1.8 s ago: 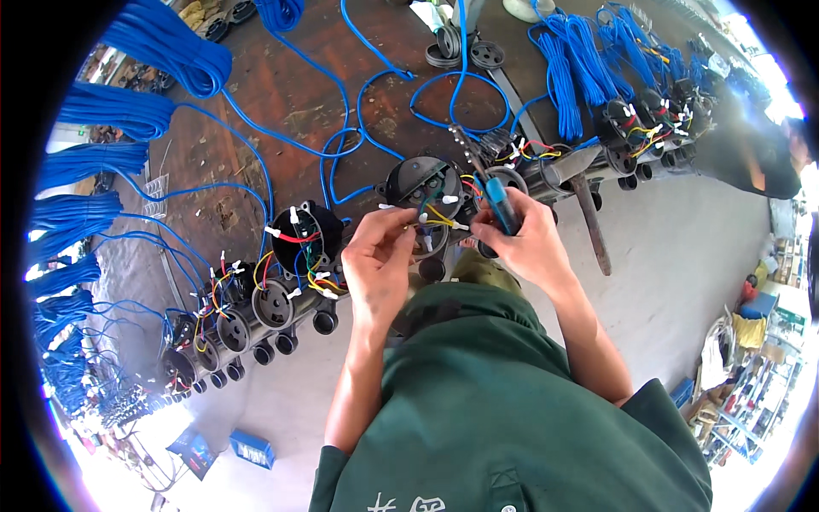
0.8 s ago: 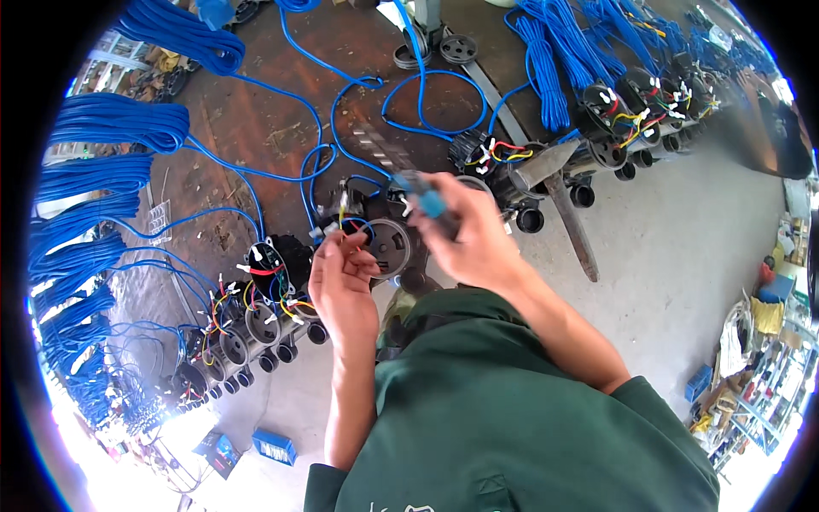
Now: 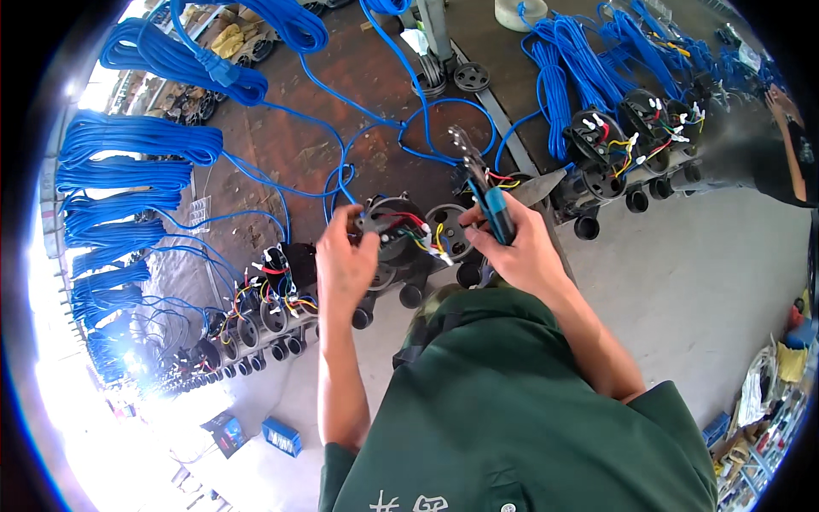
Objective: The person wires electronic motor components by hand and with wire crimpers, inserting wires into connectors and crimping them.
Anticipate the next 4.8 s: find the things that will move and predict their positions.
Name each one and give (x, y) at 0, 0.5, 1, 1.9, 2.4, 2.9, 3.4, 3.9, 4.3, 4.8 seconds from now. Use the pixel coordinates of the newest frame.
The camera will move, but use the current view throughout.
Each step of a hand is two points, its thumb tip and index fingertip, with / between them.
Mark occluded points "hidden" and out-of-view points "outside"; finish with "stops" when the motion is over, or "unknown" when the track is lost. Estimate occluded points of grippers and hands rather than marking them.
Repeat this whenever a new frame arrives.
blue-handled wire crimpers: (485, 188) (414, 216) (437, 202) (422, 173) (392, 207) (443, 157) (442, 152) (425, 167) (438, 171) (414, 194)
black motor end cap with wires: (392, 229) (400, 246) (404, 256) (409, 258) (400, 257) (408, 260) (410, 259) (410, 263) (409, 261) (403, 258)
left hand: (367, 233)/(358, 211) (387, 250)/(392, 227) (408, 240)/(406, 230) (412, 233)/(408, 226) (408, 238)/(420, 230) (411, 233)/(418, 237) (417, 235)/(416, 220) (421, 239)/(417, 231) (418, 237)/(413, 233) (379, 245)/(388, 229)
right hand: (470, 234)/(473, 223) (432, 247)/(442, 222) (426, 251)/(429, 232) (410, 222)/(428, 213) (397, 225)/(400, 203) (416, 212)/(428, 203) (418, 213)/(431, 204) (420, 216)/(434, 209) (422, 217)/(434, 208) (437, 230)/(445, 205)

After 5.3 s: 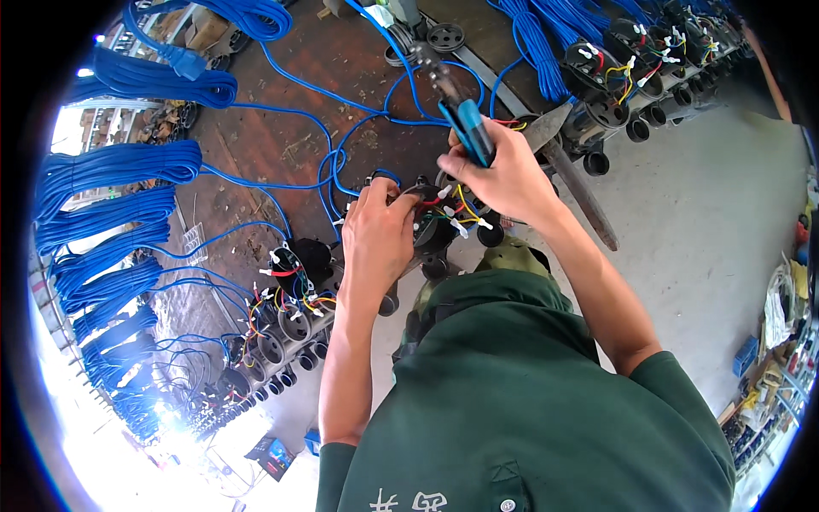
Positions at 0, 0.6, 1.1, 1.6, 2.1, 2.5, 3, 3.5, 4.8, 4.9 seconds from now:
blue-handled wire crimpers: (458, 108) (436, 139) (398, 168) (464, 162) (460, 177) (456, 179) (450, 187) (468, 173) (451, 160) (449, 152)
left hand: (407, 214)/(413, 198) (408, 217)/(410, 204) (386, 228)/(393, 205) (402, 213)/(398, 204) (419, 211)/(415, 201) (415, 210)/(412, 200) (403, 211)/(406, 201) (418, 212)/(421, 199) (418, 198)/(412, 192) (416, 198)/(412, 192)
right hand: (442, 162)/(457, 152) (435, 191)/(440, 174) (420, 205)/(422, 172) (467, 206)/(464, 189) (469, 223)/(470, 203) (472, 220)/(464, 189) (466, 217)/(461, 189) (461, 217)/(464, 197) (445, 192)/(450, 175) (443, 190)/(445, 178)

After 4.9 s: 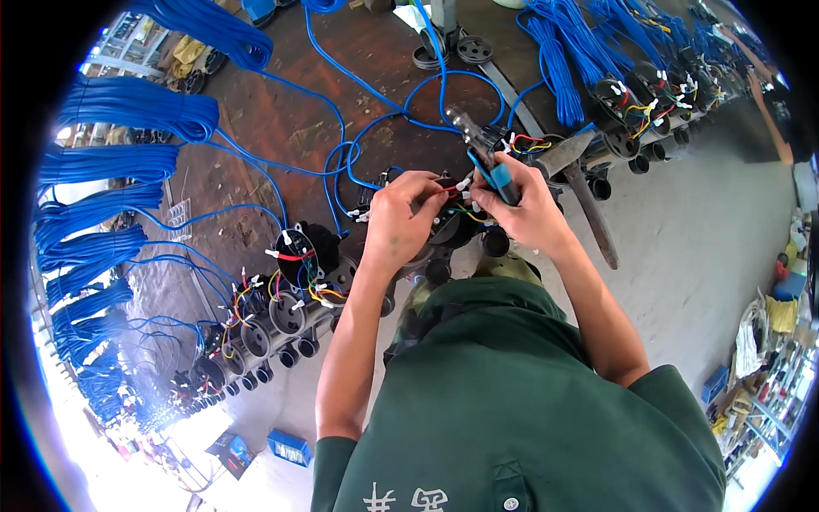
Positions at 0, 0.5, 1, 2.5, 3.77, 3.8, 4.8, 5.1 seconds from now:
blue-handled wire crimpers: (485, 157) (493, 145) (481, 140) (423, 194) (498, 130) (492, 132) (330, 195) (325, 212)
black motor end cap with wires: (448, 215) (455, 217) (457, 219) (447, 221) (454, 211) (455, 210) (315, 245) (319, 243)
left hand: (441, 197)/(437, 191) (451, 209)/(448, 180) (448, 201)/(444, 191) (426, 209)/(428, 201) (441, 197)/(439, 188) (442, 198)/(440, 188) (300, 245)/(304, 234) (300, 238)/(306, 232)
right hand: (473, 193)/(477, 182) (472, 195)/(478, 181) (470, 185)/(474, 171) (470, 212)/(442, 168) (481, 180)/(481, 163) (476, 179)/(478, 163) (346, 233)/(342, 205) (343, 248)/(338, 221)

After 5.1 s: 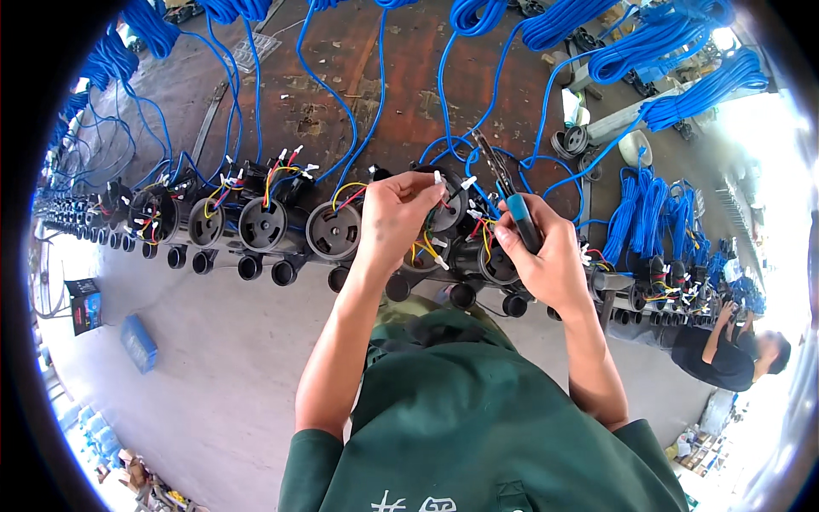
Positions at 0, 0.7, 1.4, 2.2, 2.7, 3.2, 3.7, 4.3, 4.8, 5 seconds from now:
blue-handled wire crimpers: (509, 193) (509, 210) (502, 226) (642, 299) (582, 303) (594, 310) (615, 263) (616, 262) (618, 253) (619, 252)
black motor end cap with wires: (439, 201) (439, 200) (438, 206) (565, 258) (526, 204) (546, 221) (576, 257) (567, 267) (559, 266) (558, 265)
left hand: (441, 184)/(443, 183) (437, 188)/(437, 193) (455, 194)/(450, 178) (527, 249)/(515, 216) (500, 184)/(500, 165) (527, 198)/(513, 193) (552, 240)/(546, 228) (546, 259)/(539, 242) (535, 254)/(528, 240) (534, 259)/(532, 235)
right hand: (500, 230)/(505, 208) (499, 244)/(508, 226) (494, 262)/(505, 241) (622, 312)/(630, 310) (576, 327)/(594, 310) (588, 324)/(605, 312) (603, 284)/(610, 273) (593, 282)/(600, 276) (592, 277)/(599, 273) (593, 275)/(601, 268)

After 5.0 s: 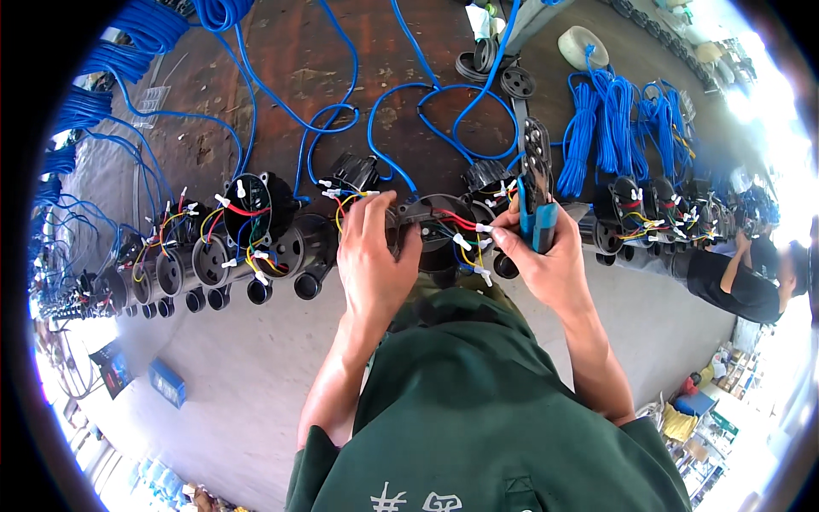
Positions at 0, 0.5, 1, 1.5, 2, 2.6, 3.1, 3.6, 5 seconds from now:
blue-handled wire crimpers: (535, 188) (536, 184) (526, 193) (531, 192) (615, 188) (547, 272) (581, 160) (537, 110) (550, 174)
black motor end cap with wires: (436, 230) (441, 230) (446, 237) (441, 239) (422, 230) (405, 167) hidden hidden hidden
black motor end cap with wires: (488, 179) (488, 179) (488, 179) (488, 179) (488, 179) (488, 179) (474, 174) (492, 181) (506, 185)
hammer: (558, 262) (558, 262) (558, 262) (558, 262) (558, 262) (558, 262) (565, 178) (528, 151) (528, 162)
left hand: (409, 228)/(395, 200) (452, 232)/(449, 216) (445, 212)/(434, 207) (441, 214)/(436, 212) (399, 230)/(394, 197) (399, 151)/(398, 134) (464, 178)/(478, 151) (478, 154)/(483, 135) (498, 179)/(492, 152)
right hand: (498, 230)/(510, 218) (501, 229)/(514, 216) (495, 240)/(507, 222) (497, 239)/(508, 223) (573, 222)/(587, 218) (542, 294)/(565, 275) (559, 204)/(565, 193) (513, 131)/(522, 144) (529, 207)/(542, 191)

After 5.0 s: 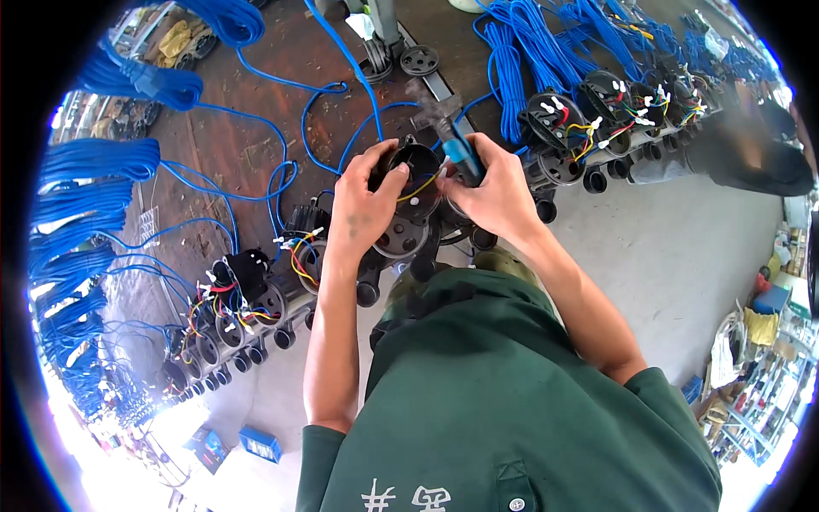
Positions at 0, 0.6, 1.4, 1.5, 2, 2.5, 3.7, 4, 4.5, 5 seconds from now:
blue-handled wire crimpers: (450, 138) (479, 128) (434, 183) (435, 184) (431, 185) (436, 185) (459, 189) (465, 191) (451, 123) (458, 124)
black motor end cap with wires: (411, 172) (431, 167) (430, 165) (432, 166) (427, 167) (428, 167) (430, 169) (425, 165) (428, 168) (430, 173)
left hand: (401, 171)/(392, 148) (450, 208)/(448, 183) (432, 202)/(440, 192) (433, 201)/(441, 189) (433, 203)/(435, 196) (433, 203)/(435, 193) (434, 184)/(419, 170) (426, 173)/(419, 172) (442, 187)/(433, 182) (451, 196)/(443, 190)
right hand: (442, 181)/(455, 157) (450, 189)/(462, 167) (481, 221)/(473, 169) (482, 221)/(475, 172) (480, 206)/(474, 178) (482, 196)/(476, 176) (465, 218)/(473, 215) (466, 227)/(468, 219) (450, 170)/(465, 162) (452, 171)/(459, 162)

